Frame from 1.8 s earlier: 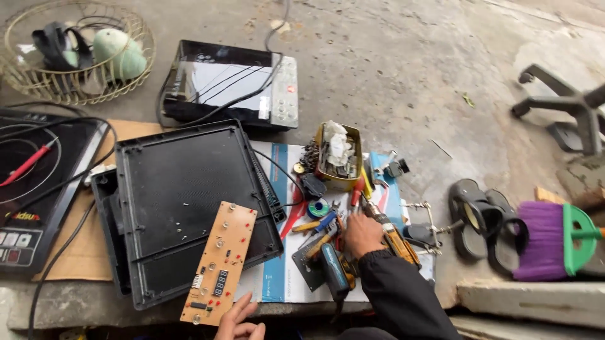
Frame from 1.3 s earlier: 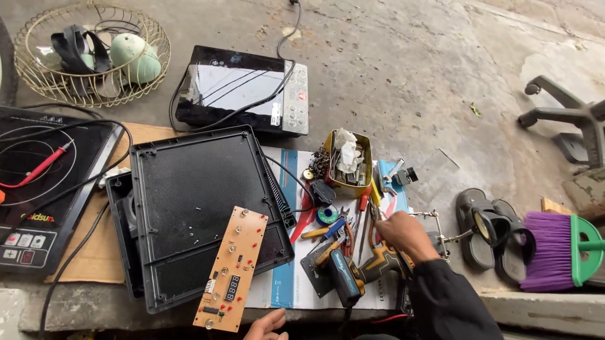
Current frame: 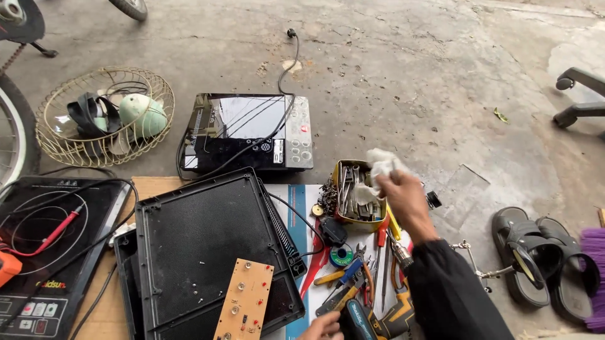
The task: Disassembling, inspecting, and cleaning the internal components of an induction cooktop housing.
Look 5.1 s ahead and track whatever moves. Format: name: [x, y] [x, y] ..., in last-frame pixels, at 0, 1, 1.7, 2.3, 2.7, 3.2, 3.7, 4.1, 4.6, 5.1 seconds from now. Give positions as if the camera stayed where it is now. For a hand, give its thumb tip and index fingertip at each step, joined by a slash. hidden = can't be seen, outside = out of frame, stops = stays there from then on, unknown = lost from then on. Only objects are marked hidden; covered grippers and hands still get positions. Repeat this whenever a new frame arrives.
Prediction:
large white tissue sheet: [384, 164] [318, 314] [216, 301] [127, 286] [72, 252] [93, 245] [138, 241] [188, 294] [190, 275] [195, 281]
small crumpled tissue wad: [365, 194] [365, 194] [365, 194] [377, 202] [382, 206] [304, 195] [211, 245] stops
metal tweezers: hidden [388, 314] [285, 232] hidden hidden hidden [261, 184] [254, 220] [247, 230] [241, 227]
left hand: [337, 332]/[336, 313] [267, 292]/[285, 269] [155, 294]/[170, 226] [77, 263]/[94, 241] [13, 259]/[6, 230] [55, 242]/[55, 214] [116, 236]/[113, 196] [159, 247]/[165, 220] [173, 245]/[187, 229] [198, 239]/[206, 239]
right hand: [383, 178]/[383, 183] [391, 331]/[384, 303] [247, 253]/[251, 240] [320, 233]/[321, 231] [381, 214]/[386, 201] [321, 197]/[320, 192] [234, 199]/[240, 189] [224, 242]/[230, 238] [222, 250]/[225, 231] [216, 241]/[215, 245]

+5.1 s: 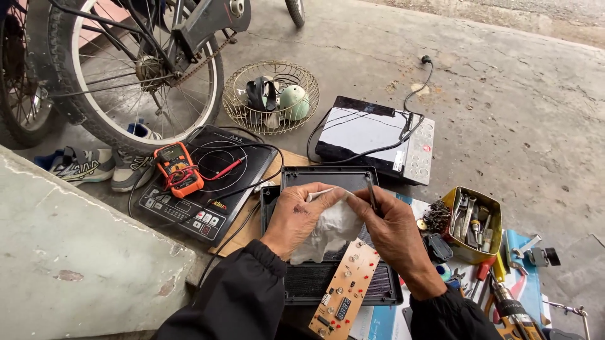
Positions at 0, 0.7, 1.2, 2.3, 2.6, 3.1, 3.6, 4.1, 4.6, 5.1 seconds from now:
large white tissue sheet: [331, 225] [270, 200] [290, 236] [323, 200] [320, 203] [317, 206] [319, 200] stops
metal tweezers: [372, 195] [410, 198] [332, 223] [414, 207] [414, 204] [412, 208] [410, 210] [431, 286] outside outside
torn piece of white tissue: hidden [383, 206] hidden [398, 211] [398, 212] [396, 216] [388, 218] [366, 283] [347, 319] [323, 325]
left hand: [344, 194]/[343, 197] [274, 164]/[271, 169] [313, 188]/[311, 193] [359, 226]/[356, 211] [338, 221]/[324, 195] [331, 225]/[322, 196] [339, 198]/[329, 190] [361, 294]/[364, 267] [334, 332]/[342, 316] [325, 337]/[338, 337]
right hand: [351, 200]/[346, 204] [390, 193]/[389, 194] [318, 236]/[313, 225] [404, 216]/[395, 209] [404, 216]/[394, 208] [404, 220]/[391, 217] [397, 217]/[391, 213] [402, 282]/[390, 267] outside/[349, 329] outside/[337, 337]

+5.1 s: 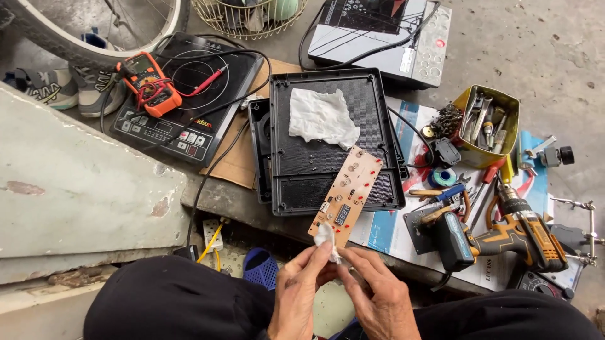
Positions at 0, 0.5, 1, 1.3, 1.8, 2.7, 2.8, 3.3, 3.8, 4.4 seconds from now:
metal tweezers: [357, 276] [339, 280] [371, 247] [353, 203] [424, 236] [377, 228] [373, 226] [368, 222] [372, 224] [360, 221]
torn piece of white tissue: [326, 240] [322, 252] [359, 237] [352, 226] [340, 209] [338, 207] [335, 205] [331, 204] [328, 199] [328, 197]
tiny white tissue scrap: hidden hidden [288, 237] [289, 252] hidden hidden hidden [318, 258] [318, 259] hidden
left hand: [329, 249]/[341, 249] [323, 261]/[333, 261] [288, 244]/[296, 240] [288, 253]/[299, 240] [290, 235]/[300, 236] [327, 245]/[329, 242] [327, 246]/[331, 242] [330, 247]/[335, 247] stops
right hand: [344, 282]/[340, 249] [333, 286]/[329, 267] [351, 248]/[351, 239] [337, 210]/[346, 204] [472, 207]/[428, 236] [363, 232]/[366, 219] [360, 228]/[363, 216] [356, 227]/[359, 215] [360, 230]/[363, 217] [349, 225]/[351, 212]

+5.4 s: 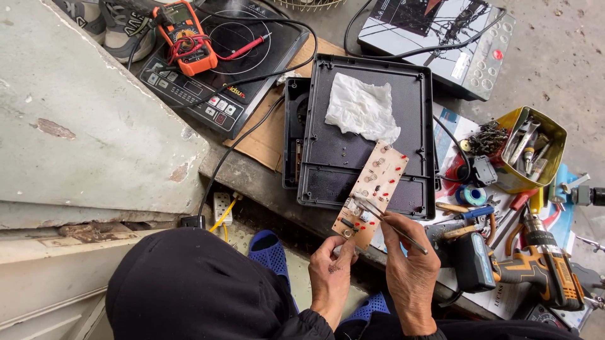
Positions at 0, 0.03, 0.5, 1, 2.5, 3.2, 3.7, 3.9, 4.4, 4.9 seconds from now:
metal tweezers: [394, 228] [395, 226] [436, 234] [409, 253] [442, 260] [433, 259] [451, 248] [440, 237] [414, 236] [389, 235]
torn piece of white tissue: [357, 203] [357, 202] [384, 203] [388, 236] hidden hidden hidden hidden hidden hidden
tiny white tissue scrap: [337, 249] [338, 249] hidden hidden [376, 234] [370, 237] [394, 213] [389, 209] [373, 202] [359, 196]
left hand: [354, 242]/[355, 246] [354, 242]/[355, 246] [353, 249]/[356, 245] [384, 252]/[395, 236] [365, 242]/[370, 235] [362, 241]/[366, 232] [348, 247]/[358, 237] [342, 247]/[348, 246] [357, 235]/[358, 243] [357, 239]/[358, 248]
right hand: [380, 230]/[383, 218] [381, 229]/[384, 217] [421, 234]/[430, 225] [423, 256]/[414, 253] [448, 262]/[443, 253] [439, 261]/[433, 252] [450, 248]/[448, 241] [433, 234]/[437, 230] [404, 238]/[410, 227] [372, 229]/[375, 218]

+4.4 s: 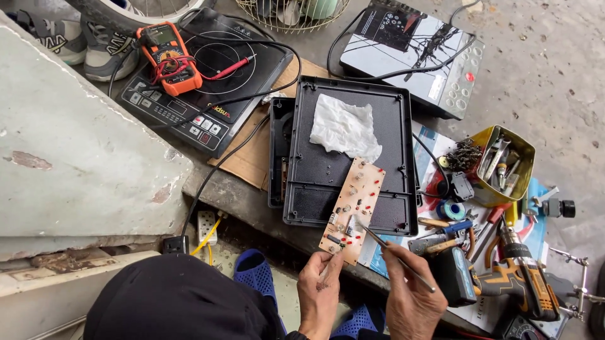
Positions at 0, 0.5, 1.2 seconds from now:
metal tweezers: [397, 257] [373, 256] [372, 269]
tiny white tissue scrap: [356, 223] [342, 217] [340, 223]
right hand: [387, 259]/[393, 248] [356, 250]/[359, 239] [354, 261]/[357, 248]

